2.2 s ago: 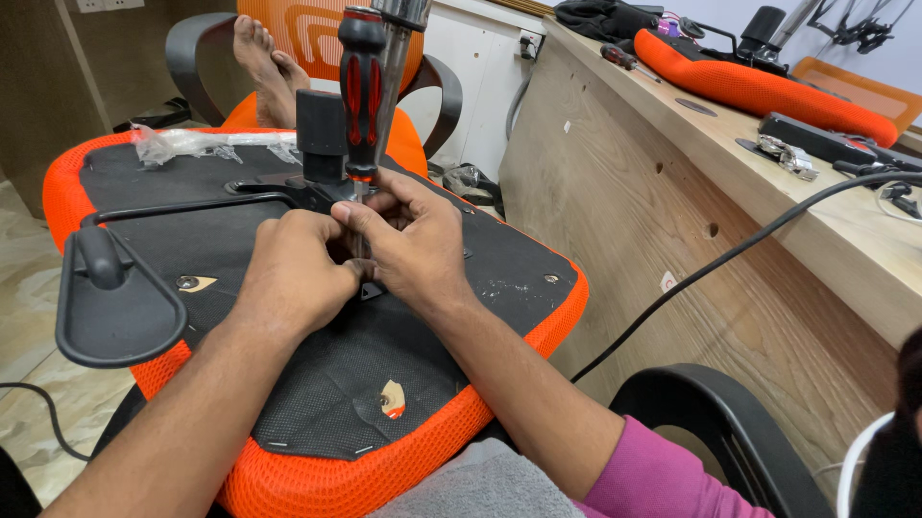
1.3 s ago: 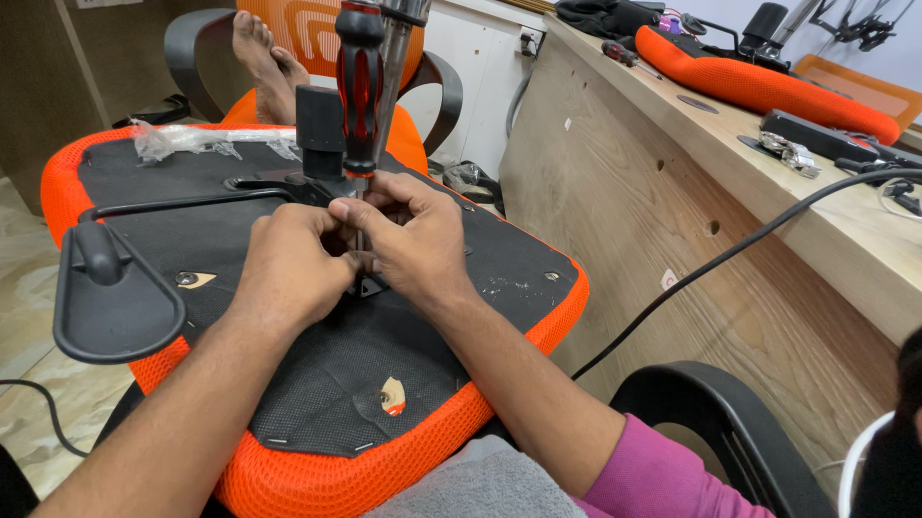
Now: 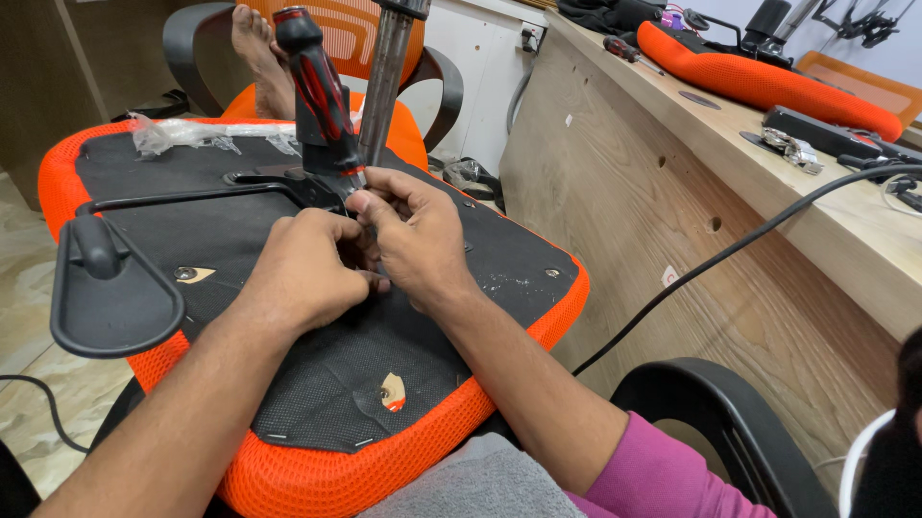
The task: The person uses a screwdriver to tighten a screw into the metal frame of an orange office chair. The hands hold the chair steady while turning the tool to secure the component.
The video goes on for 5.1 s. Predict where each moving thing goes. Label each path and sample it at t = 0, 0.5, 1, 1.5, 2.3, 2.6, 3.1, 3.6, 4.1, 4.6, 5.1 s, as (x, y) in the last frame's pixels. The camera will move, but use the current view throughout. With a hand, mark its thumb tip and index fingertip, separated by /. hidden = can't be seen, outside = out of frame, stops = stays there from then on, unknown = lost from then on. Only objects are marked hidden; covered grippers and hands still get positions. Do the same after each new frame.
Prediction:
red and black screwdriver: (333, 122) (367, 123) (393, 124) (403, 126) (404, 127) (391, 125) (370, 121) (357, 120) (358, 123) (364, 120) (371, 122)
left hand: (374, 278)/(368, 257) (378, 287)/(359, 264) (381, 286)/(355, 272) (380, 283)/(363, 268) (378, 279)/(365, 262) (378, 277)/(363, 262) (370, 267)/(359, 252) (373, 262)/(351, 256) (365, 251)/(359, 245) (376, 256)/(350, 257) (374, 262)/(351, 255)
right hand: (362, 198)/(355, 177) (359, 191)/(364, 174) (360, 190)/(377, 176) (356, 191)/(377, 181) (363, 191)/(377, 171) (359, 192)/(375, 174) (351, 197)/(351, 198) (342, 202)/(344, 180) (350, 201)/(344, 177) (357, 200)/(350, 196) (341, 201)/(345, 180)

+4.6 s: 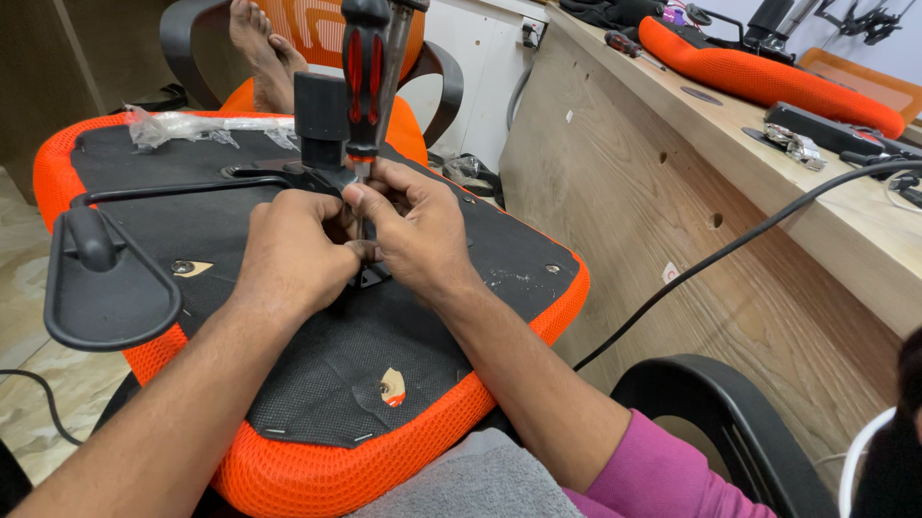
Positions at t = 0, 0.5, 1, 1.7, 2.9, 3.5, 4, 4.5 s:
red and black screwdriver: (363, 111) (370, 113) (358, 112) (360, 112) (343, 113) (372, 115) stops
right hand: (356, 192)/(349, 188) (339, 193)/(344, 172) (343, 194)/(346, 193) (345, 192)/(341, 168) (342, 196)/(338, 188) (342, 192)/(346, 174) (345, 197)/(343, 177) (341, 193)/(348, 194)

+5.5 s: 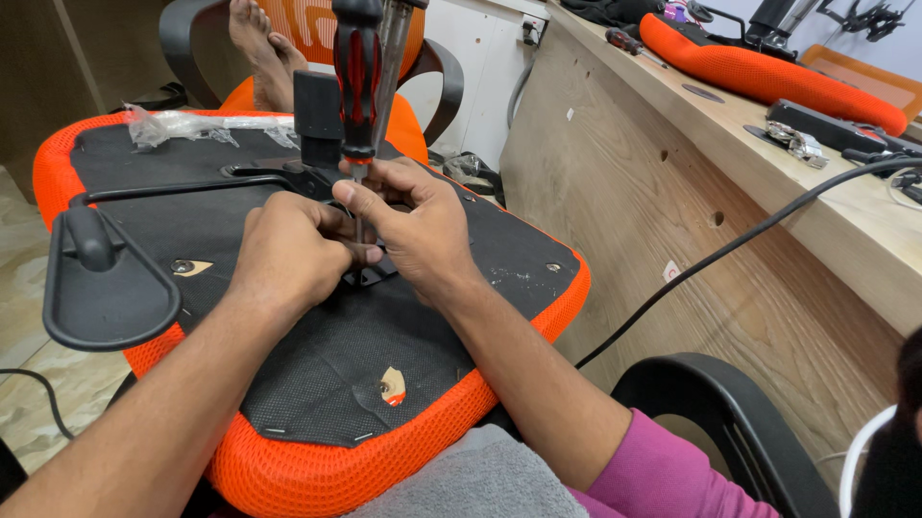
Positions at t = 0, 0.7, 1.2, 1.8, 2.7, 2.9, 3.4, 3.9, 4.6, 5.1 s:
red and black screwdriver: (357, 112) (362, 111) (370, 115) stops
right hand: (346, 192)/(345, 174) (352, 187)/(338, 157) (348, 195)/(349, 175) (354, 189)/(346, 164) (345, 186)/(351, 176) (348, 183)/(350, 157) (347, 147)/(348, 130) (346, 141)/(355, 131) (341, 149)/(369, 142) (351, 159)/(364, 135)

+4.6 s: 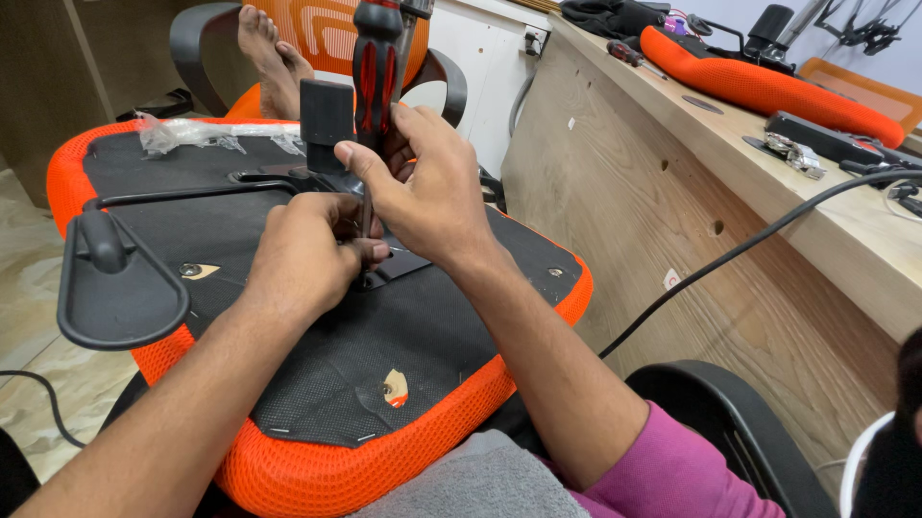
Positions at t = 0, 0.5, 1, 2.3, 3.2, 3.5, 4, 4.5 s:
right hand: (347, 153)/(375, 146) (358, 163)/(371, 139) (362, 154)/(365, 128) (361, 157)/(357, 125) (358, 150)/(351, 118) (350, 160)/(355, 113) (369, 153)/(356, 117) (345, 147)/(355, 113)

